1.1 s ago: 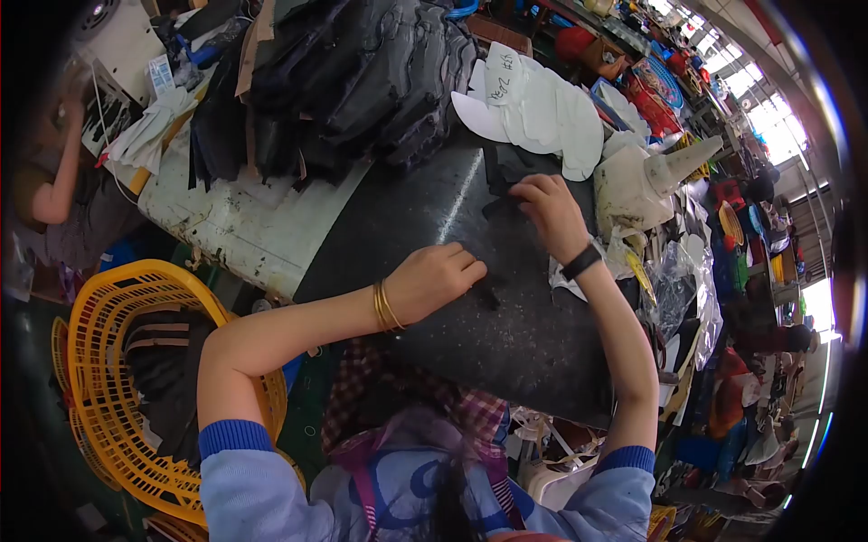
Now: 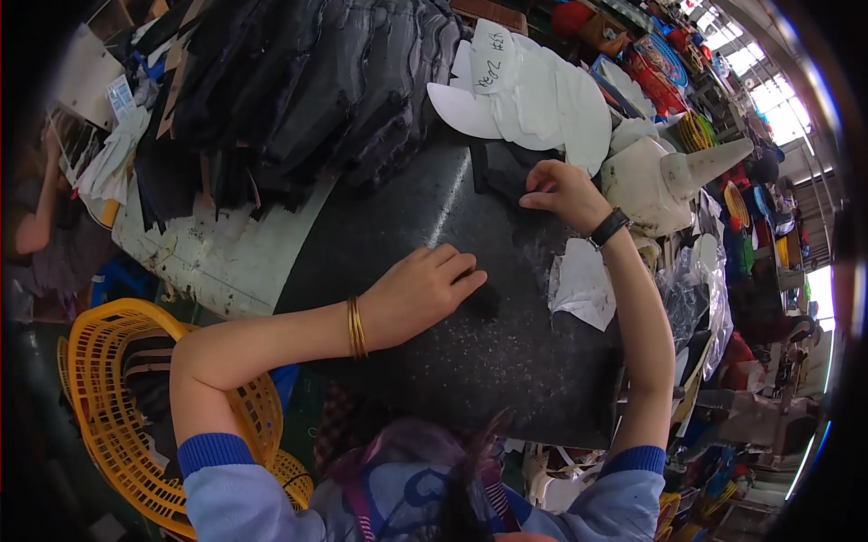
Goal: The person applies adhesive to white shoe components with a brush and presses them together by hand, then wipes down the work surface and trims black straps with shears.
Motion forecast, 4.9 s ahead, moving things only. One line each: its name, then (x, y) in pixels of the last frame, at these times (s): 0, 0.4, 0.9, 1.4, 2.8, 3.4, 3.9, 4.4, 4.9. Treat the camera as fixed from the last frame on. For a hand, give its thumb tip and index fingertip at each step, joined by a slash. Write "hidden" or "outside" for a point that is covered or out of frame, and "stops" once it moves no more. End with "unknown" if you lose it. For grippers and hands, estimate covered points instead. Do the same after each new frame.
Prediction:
stack of short black straps: (481, 298) (476, 303) (467, 294) (482, 290) (491, 223) (490, 248) (471, 295) (469, 314) (459, 314)
short black strap: (522, 194) (498, 197) (474, 271) hidden hidden hidden hidden hidden hidden
left hand: (451, 296)/(478, 274) (447, 303)/(474, 268) (455, 299)/(475, 241) (462, 297)/(478, 251) (476, 213)/(478, 190) (459, 241)/(456, 232) (456, 312)/(472, 262) (458, 321)/(469, 287) (451, 318)/(476, 295)
right hand: (526, 205)/(534, 186) (512, 211)/(513, 188) (484, 274)/(475, 256) (495, 282)/(509, 239) (496, 239)/(500, 195) (507, 259)/(529, 212) (532, 269)/(499, 233) (529, 275)/(499, 238) (502, 271)/(488, 237)

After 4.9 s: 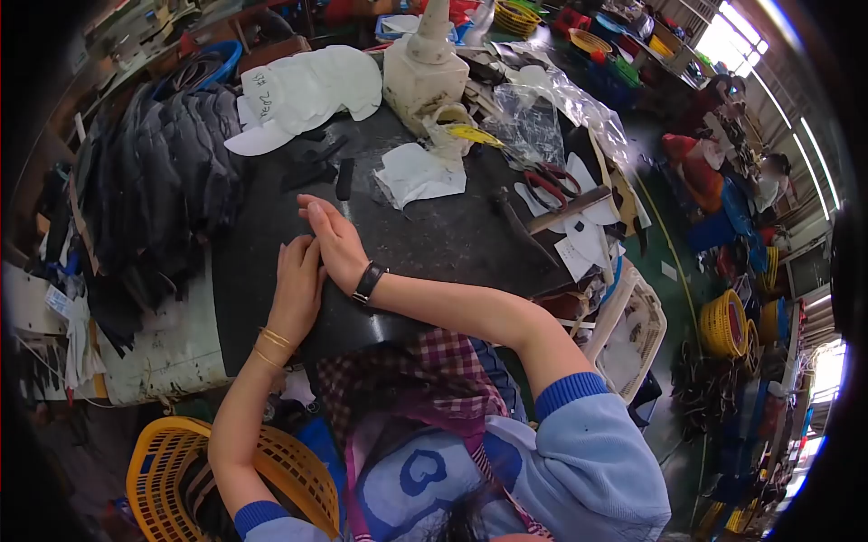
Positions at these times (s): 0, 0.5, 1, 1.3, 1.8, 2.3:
stack of short black straps: (320, 257) (326, 256) (346, 243) (452, 238) (500, 283) (505, 286)
red and black handled shears: (545, 180) (544, 178) (612, 185) (546, 307) (540, 349) (547, 343)
left hand: (322, 267)/(322, 237) (330, 266)/(320, 241) (347, 252)/(337, 230) (457, 250)/(447, 195) (505, 301)/(493, 232) (520, 308)/(503, 253)
right hand: (312, 206)/(302, 197) (543, 182)/(536, 161) (597, 198)/(599, 159) (531, 351)/(527, 290) (507, 386)/(518, 296) (513, 375)/(523, 304)

